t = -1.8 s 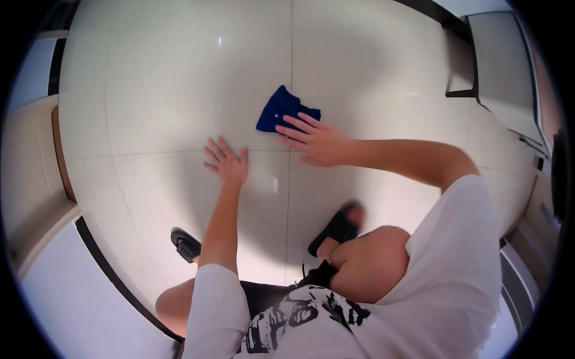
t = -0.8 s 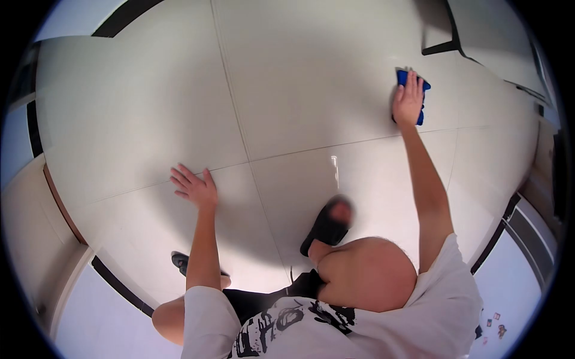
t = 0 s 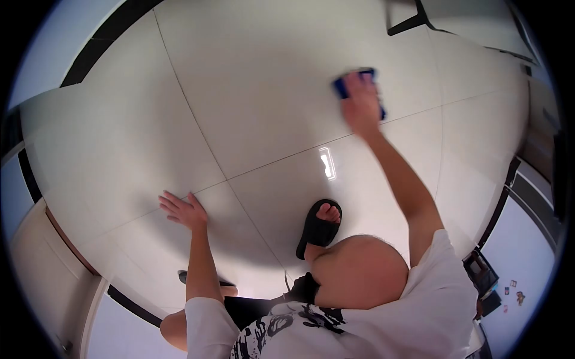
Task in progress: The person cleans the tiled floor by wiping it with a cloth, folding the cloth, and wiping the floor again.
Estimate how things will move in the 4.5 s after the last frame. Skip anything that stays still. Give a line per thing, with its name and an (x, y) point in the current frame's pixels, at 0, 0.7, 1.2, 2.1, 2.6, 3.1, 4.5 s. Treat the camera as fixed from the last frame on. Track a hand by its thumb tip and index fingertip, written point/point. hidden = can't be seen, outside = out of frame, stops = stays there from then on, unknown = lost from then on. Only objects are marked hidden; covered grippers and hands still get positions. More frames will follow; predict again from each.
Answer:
blue cloth: (359, 92) (414, 96) (412, 95) (326, 50) (207, 116) (259, 26) (248, 95)
right hand: (347, 100)/(346, 76) (404, 92)/(412, 75) (401, 90)/(408, 75) (310, 56)/(310, 32) (214, 138)/(192, 127) (248, 33)/(237, 13) (249, 112)/(230, 99)

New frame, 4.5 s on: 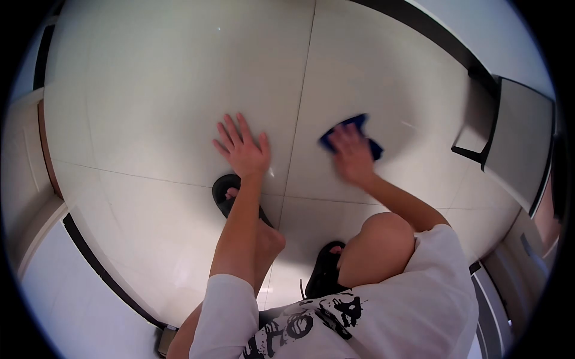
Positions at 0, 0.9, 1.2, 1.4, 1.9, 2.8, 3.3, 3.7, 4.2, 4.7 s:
blue cloth: (350, 141) (410, 74) (299, 76) (246, 39) (362, 52) (334, 34) (291, 107) (271, 23) (294, 18) (207, 109)
left hand: (262, 133)/(238, 113) (260, 133)/(237, 114) (262, 133)/(237, 114) (261, 133)/(237, 113) (261, 133)/(239, 113) (261, 134)/(238, 114) (262, 134)/(236, 114) (263, 135)/(234, 116) (264, 138)/(228, 122) (241, 142)/(202, 136)
right hand: (339, 152)/(333, 133) (402, 70)/(406, 54) (292, 94)/(278, 77) (240, 53)/(225, 43) (352, 61)/(346, 43) (321, 37)/(315, 19) (288, 128)/(270, 112) (252, 29)/(252, 10) (280, 24)/(275, 8) (204, 125)/(187, 120)

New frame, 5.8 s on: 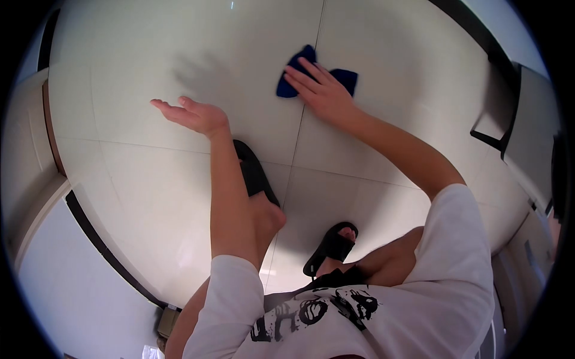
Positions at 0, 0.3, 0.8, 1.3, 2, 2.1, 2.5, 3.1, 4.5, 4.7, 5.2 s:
blue cloth: (313, 78) (310, 74) (309, 74) (267, 122) (349, 119) (347, 121) (446, 76) (350, 4) (457, 42) (466, 52) (471, 61)
left hand: (176, 97)/(153, 102) (280, 104)/(242, 92) (324, 170)/(312, 147) (325, 170)/(314, 148) (308, 75)/(276, 52) (312, 68)/(285, 45) (318, 67)/(292, 42) (315, 66)/(289, 43) (314, 67)/(293, 42) stops
right hand: (305, 95)/(288, 76) (302, 93)/(285, 74) (297, 90)/(283, 72) (267, 141)/(244, 137) (340, 137)/(331, 118) (340, 137)/(329, 117) (431, 68)/(444, 55) (335, 8)/outside (451, 36)/(454, 24) (462, 44)/(467, 35) (465, 48)/(473, 46)

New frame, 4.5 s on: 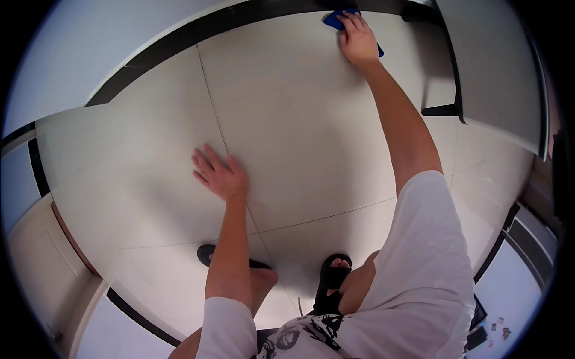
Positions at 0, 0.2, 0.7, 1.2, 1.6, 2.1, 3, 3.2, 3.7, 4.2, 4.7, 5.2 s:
blue cloth: (353, 31) (370, 33) (384, 37) (382, 32) (394, 34) (403, 49) (413, 81) (425, 74) (384, 58) (360, 83) (329, 142) (327, 47)
right hand: (343, 31)/(339, 15) (362, 27)/(362, 13) (369, 28)/(377, 18) (373, 27)/(372, 13) (389, 26)/(390, 16) (397, 42)/(403, 29) (413, 75)/(429, 70) (428, 63)/(441, 67) (373, 51)/(372, 35) (356, 82)/(351, 64) (325, 156)/(311, 143) (307, 35)/(309, 18)

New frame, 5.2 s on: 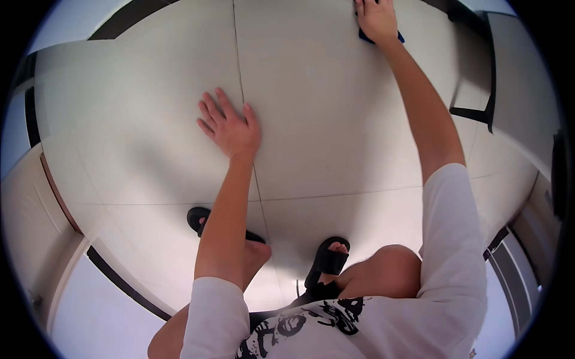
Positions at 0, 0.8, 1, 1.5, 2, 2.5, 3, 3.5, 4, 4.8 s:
blue cloth: (377, 18) (377, 18) (355, 12) (353, 31) (346, 42) (349, 55) (346, 56) (304, 25) (252, 5) (427, 25)
right hand: (359, 0)/outside (364, 8)/outside (338, 5)/outside (338, 28)/(340, 9) (332, 36)/(331, 19) (334, 49)/(332, 30) (329, 52)/(329, 33) (283, 24)/(286, 5) (229, 2)/outside (420, 12)/(424, 5)

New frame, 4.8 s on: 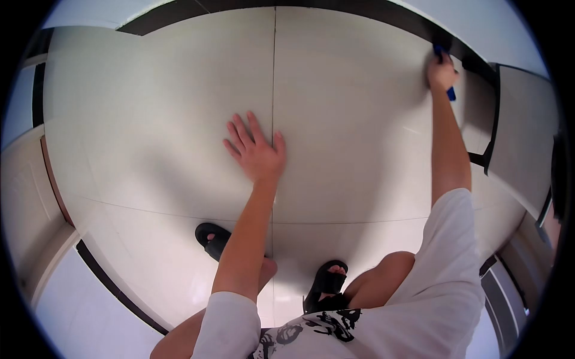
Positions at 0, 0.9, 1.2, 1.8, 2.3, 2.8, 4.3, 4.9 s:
blue cloth: (442, 70) (438, 66) (460, 91) (467, 130) (426, 133) (437, 134) (379, 105) (312, 131)
right hand: (437, 57)/(442, 51) (430, 55)/(431, 46) (456, 81)/(463, 72) (467, 118)/(474, 128) (412, 131)/(426, 121) (430, 132)/(436, 117) (365, 95)/(367, 77) (310, 138)/(297, 124)

